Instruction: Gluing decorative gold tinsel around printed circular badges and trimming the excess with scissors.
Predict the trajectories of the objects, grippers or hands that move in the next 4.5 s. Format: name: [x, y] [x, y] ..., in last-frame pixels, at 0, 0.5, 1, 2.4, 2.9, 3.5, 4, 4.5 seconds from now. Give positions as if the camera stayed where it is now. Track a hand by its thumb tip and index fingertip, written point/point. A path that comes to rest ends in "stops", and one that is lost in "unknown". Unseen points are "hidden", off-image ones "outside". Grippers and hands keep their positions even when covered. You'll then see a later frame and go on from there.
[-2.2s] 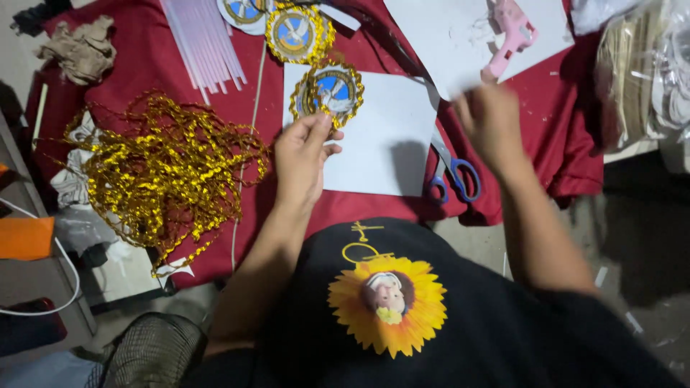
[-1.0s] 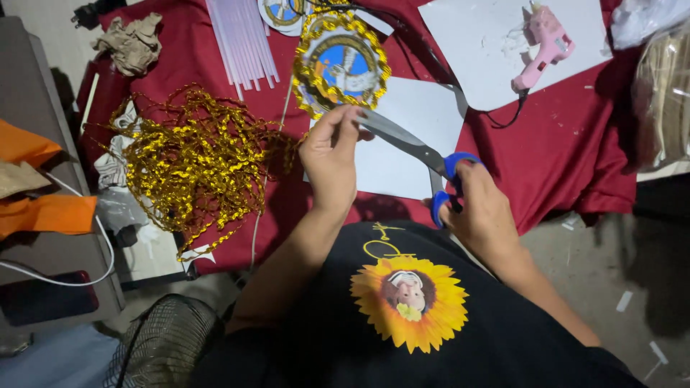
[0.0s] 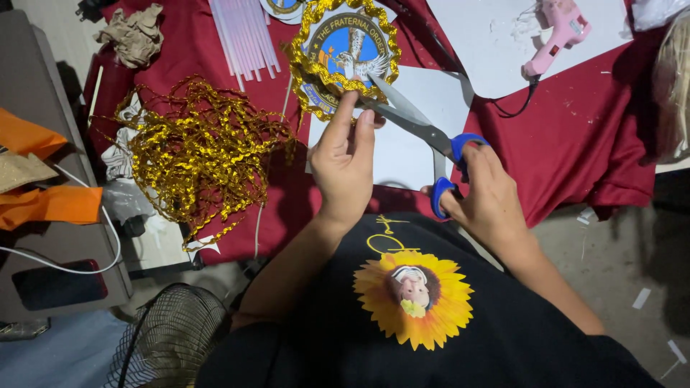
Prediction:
round eagle badge with gold tinsel edge: [348, 56] [339, 59] [340, 57] [354, 59] [359, 65] [357, 73] [358, 90] [385, 90]
blue-handled scissors: [438, 141] [431, 128] [432, 126] [438, 127] [439, 123] [473, 148] [498, 162] [498, 162]
short strand of gold tinsel: [316, 72] [314, 78] [314, 75] [329, 74] hidden hidden hidden [375, 95]
left hand: [371, 120]/[355, 90] [371, 122]/[339, 85] [370, 118]/[338, 81] [374, 124]/[317, 83] [376, 124]/[319, 78] [377, 121]/[378, 91] [395, 137]/[395, 109] [299, 118]/[296, 118]
right hand: [441, 189]/[463, 148] [436, 184]/[459, 135] [443, 184]/[461, 134] [454, 182]/[471, 131] [459, 178]/[474, 128] [475, 175]/[494, 151] [412, 115]/[409, 111] [426, 101]/[423, 103]

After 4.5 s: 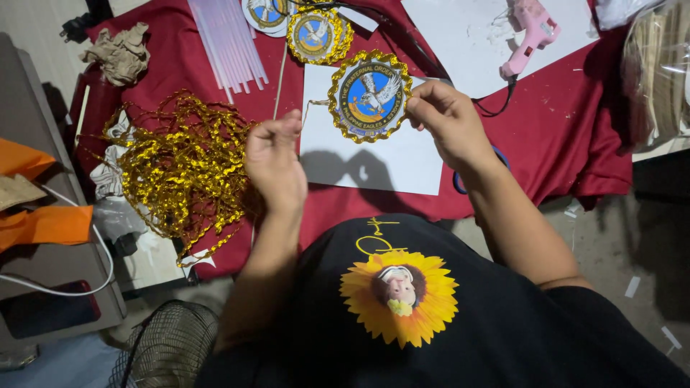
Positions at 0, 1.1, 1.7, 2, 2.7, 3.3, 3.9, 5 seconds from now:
round eagle badge with gold tinsel edge: [370, 96] [348, 119] [320, 117] [337, 121] [340, 116] [389, 170] [323, 115] [364, 131]
blue-handled scissors: [480, 164] [480, 164] [480, 164] [480, 164] [480, 164] [463, 146] [479, 142] [414, 163]
left hand: [287, 126]/[284, 126] [341, 139]/[335, 119] [316, 141]/[312, 127] [332, 147]/[329, 130] [331, 141]/[334, 128] [360, 179]/[377, 164] [324, 148]/[325, 131] [359, 169]/[366, 148]
right hand: [411, 104]/[408, 106] [413, 76]/[413, 83] [401, 96]/[392, 98] [371, 113]/[369, 120] [402, 94]/[400, 99] [471, 179]/[482, 160] [476, 169]/[485, 158] [430, 248]/[407, 183]

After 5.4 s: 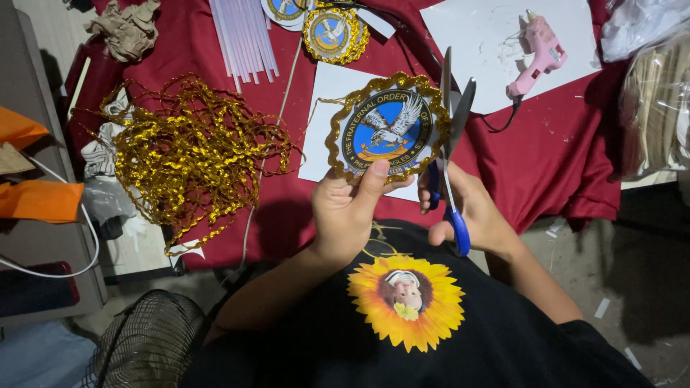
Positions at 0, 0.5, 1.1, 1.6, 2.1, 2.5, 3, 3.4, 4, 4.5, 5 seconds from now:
left hand: [379, 166]/[386, 145] [379, 164]/[389, 144] [381, 161]/[392, 142] [381, 159]/[390, 143] [385, 160]/[395, 144] [378, 156]/[391, 143] [383, 158]/[396, 145] [380, 156]/[390, 140] [382, 159]/[390, 141] [392, 168]/[403, 155] [390, 169]/[400, 154]
right hand: [440, 246]/[420, 181] [430, 234]/[428, 185] [430, 228]/[436, 184] [433, 240]/[428, 183] [421, 224]/[424, 186] [431, 236]/[418, 179] [431, 239]/[410, 172] [438, 240]/[411, 174] [429, 237]/[408, 177] [418, 235]/[399, 173] [414, 223]/[402, 182]

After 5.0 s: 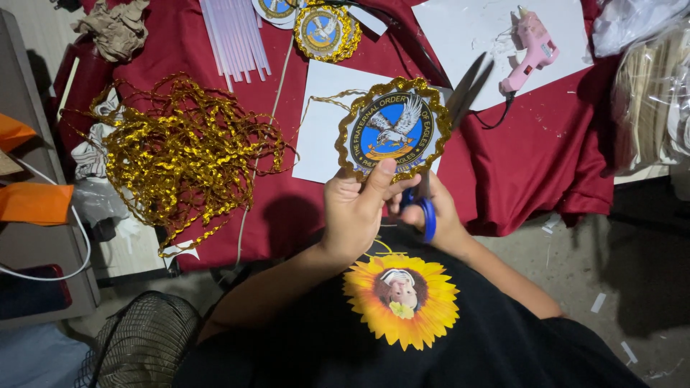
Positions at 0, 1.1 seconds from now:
round eagle badge with gold tinsel edge: [394, 128] [318, 128]
blue-handled scissors: [437, 145] [469, 146]
left hand: [387, 167]/[397, 152] [308, 126]/[303, 125]
right hand: [413, 220]/[401, 181] [470, 174]/[482, 160]

